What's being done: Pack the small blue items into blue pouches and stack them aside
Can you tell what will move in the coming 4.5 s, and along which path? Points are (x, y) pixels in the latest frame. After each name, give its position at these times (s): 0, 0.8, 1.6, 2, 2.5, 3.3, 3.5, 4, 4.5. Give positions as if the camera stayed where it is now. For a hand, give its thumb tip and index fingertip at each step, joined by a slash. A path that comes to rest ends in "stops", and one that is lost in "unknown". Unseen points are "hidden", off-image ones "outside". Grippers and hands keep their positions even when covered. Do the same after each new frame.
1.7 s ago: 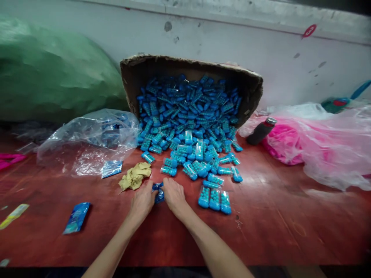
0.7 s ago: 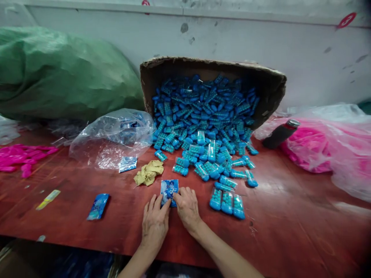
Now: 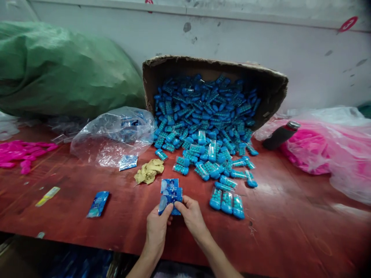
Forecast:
blue printed pouch: (170, 205) (175, 203) (173, 208) (172, 213) (170, 206) stops
small blue candy bottle: (216, 198) (216, 198) (194, 192) (193, 193) (189, 201) (191, 199) (190, 198) (189, 201) (186, 208)
left hand: (173, 203)/(171, 208) (177, 203)/(174, 210) (174, 206)/(174, 209) (174, 206)/(174, 211) (167, 204)/(166, 210) (165, 202)/(166, 206) stops
right hand: (175, 202)/(174, 207) (203, 198)/(203, 200) (181, 201)/(177, 190) (176, 206)/(178, 190) (190, 202)/(184, 192) (192, 206)/(190, 191) (192, 204)/(188, 195) (192, 196)/(189, 193) (189, 202)/(187, 201)

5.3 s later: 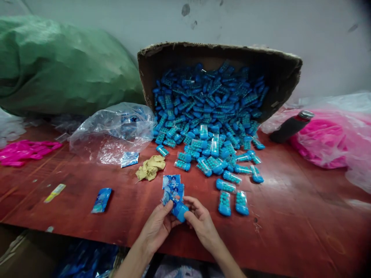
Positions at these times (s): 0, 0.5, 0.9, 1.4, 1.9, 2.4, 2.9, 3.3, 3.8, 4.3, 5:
blue printed pouch: (174, 206) (176, 209) (176, 208) (175, 207) (171, 206) (113, 197) stops
blue printed pouch: hidden hidden hidden hidden (174, 190) (172, 193) (172, 198) (175, 199) (182, 201) (186, 203) (173, 198)
small blue candy bottle: (224, 203) (224, 203) (224, 203) (224, 203) (224, 203) (224, 203) (224, 203) (224, 203) (224, 203) (224, 203) (196, 200)
small blue candy bottle: (242, 203) (242, 203) (242, 203) (242, 203) (242, 203) (242, 203) (242, 203) (242, 203) (242, 203) (242, 203) (210, 182)
left hand: (174, 201)/(178, 199) (176, 207)/(183, 203) (178, 206)/(183, 207) (179, 204)/(182, 204) (172, 205)/(178, 203) (151, 203)/(155, 200) (174, 198)/(174, 200) (179, 197)/(178, 199) (187, 201)/(184, 203) (190, 202)/(188, 205) (174, 202)/(173, 208)
right hand: (184, 211)/(181, 198) (180, 227)/(180, 196) (181, 219)/(180, 197) (184, 211)/(181, 200) (182, 214)/(178, 198) (178, 191)/(178, 191) (178, 198)/(177, 189) (181, 196)/(182, 203) (189, 200)/(190, 206) (199, 198)/(199, 206) (201, 191)/(199, 184)

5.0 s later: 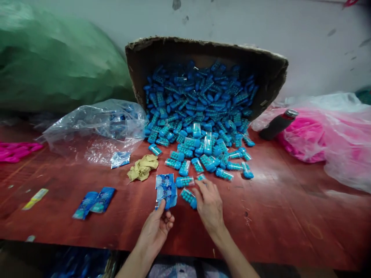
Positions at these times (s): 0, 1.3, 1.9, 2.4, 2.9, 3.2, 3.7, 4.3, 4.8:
blue printed pouch: (166, 198) (163, 201) (162, 205) (161, 204) (159, 203) (163, 204) (166, 209) (169, 212) (153, 200)
small blue candy bottle: (189, 198) (183, 201) (182, 207) (182, 207) (175, 211) (177, 210) (173, 217) (175, 219) hidden
left hand: (167, 201)/(166, 207) (166, 203)/(165, 211) (165, 202)/(165, 208) (163, 202)/(163, 207) (167, 202)/(169, 204) (170, 205)/(171, 207) (168, 204)/(171, 204) (171, 211)/(175, 208) (142, 201)/(153, 198)
right hand: (194, 189)/(192, 182) (185, 199)/(181, 191) (180, 208)/(176, 198) (180, 209)/(177, 199) (175, 215)/(172, 203) (177, 214)/(174, 200) (173, 220)/(169, 206) (174, 219)/(170, 203) (176, 211)/(171, 199)

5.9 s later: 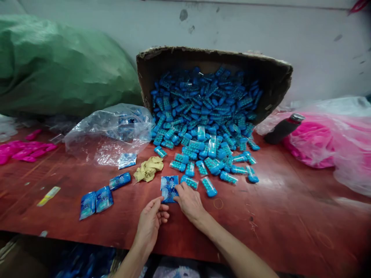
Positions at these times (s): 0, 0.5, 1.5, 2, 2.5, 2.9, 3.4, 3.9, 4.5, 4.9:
blue printed pouch: (169, 195) (170, 194) (171, 198) (171, 202) (173, 201) (173, 204) (171, 201) (170, 199) (169, 201) (166, 203)
small blue candy bottle: (190, 182) (190, 182) (190, 182) (190, 182) (190, 182) (190, 182) (187, 180) (195, 189) (189, 197) (187, 198)
left hand: (163, 200)/(163, 198) (162, 201)/(163, 198) (172, 200)/(172, 203) (173, 200)/(173, 204) (177, 198)/(178, 205) (176, 200)/(175, 203) (172, 199)/(170, 208) (171, 199)/(168, 206) (168, 198)/(169, 207) (166, 198)/(166, 208)
right hand: (175, 196)/(176, 194) (173, 198)/(175, 191) (173, 200)/(172, 205) (173, 199)/(175, 203) (177, 198)/(177, 204) (176, 200)/(178, 206) (184, 189)/(183, 191) (195, 187)/(194, 176) (191, 197)/(195, 187) (190, 201)/(196, 191)

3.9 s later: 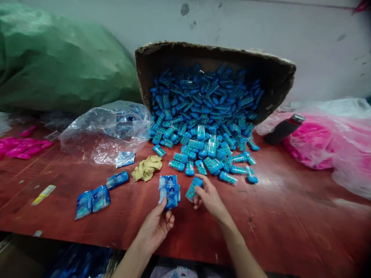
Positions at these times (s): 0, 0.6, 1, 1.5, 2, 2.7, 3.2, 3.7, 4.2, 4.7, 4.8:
blue printed pouch: (169, 199) (167, 202) (164, 204) (164, 202) (165, 200) (164, 201) (163, 200) (165, 203) (171, 200) (174, 205) (174, 206)
small blue candy bottle: (194, 189) (188, 198) (186, 199) (186, 199) (189, 199) (184, 205) (179, 205) (180, 206) (182, 205) (178, 216) (178, 216)
left hand: (169, 200)/(166, 207) (167, 199)/(167, 207) (164, 199)/(164, 209) (163, 198)/(163, 208) (163, 197)/(163, 207) (163, 196)/(163, 202) (169, 196)/(170, 197) (171, 198)/(172, 194) (175, 200)/(178, 202) stops
right hand: (194, 187)/(193, 176) (190, 198)/(194, 187) (189, 202)/(195, 191) (188, 203)/(195, 193) (189, 205)/(198, 195) (185, 212)/(193, 202) (180, 212)/(187, 203) (186, 208)/(182, 202) (183, 211)/(184, 209) (176, 226)/(179, 197) (176, 227)/(178, 194)

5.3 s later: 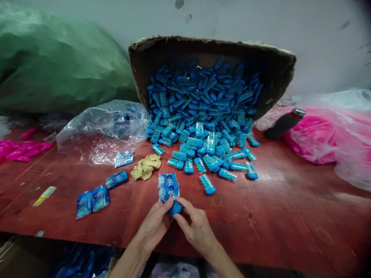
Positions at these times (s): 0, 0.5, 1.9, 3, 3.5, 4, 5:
blue printed pouch: (170, 200) (171, 204) (112, 197) stops
small blue candy bottle: (176, 208) (177, 215) hidden hidden hidden hidden hidden
left hand: (175, 199)/(177, 199) (173, 206)/(178, 202) (143, 201)/(149, 197) (163, 190)/(161, 188) (165, 190)/(165, 192) (166, 187)/(167, 190) (167, 185)/(165, 189)
right hand: (178, 216)/(175, 197) (176, 222)/(179, 192) (173, 197)/(173, 190) (175, 191)/(177, 185) (176, 187)/(176, 188) (170, 187)/(167, 186) (168, 194)/(163, 188)

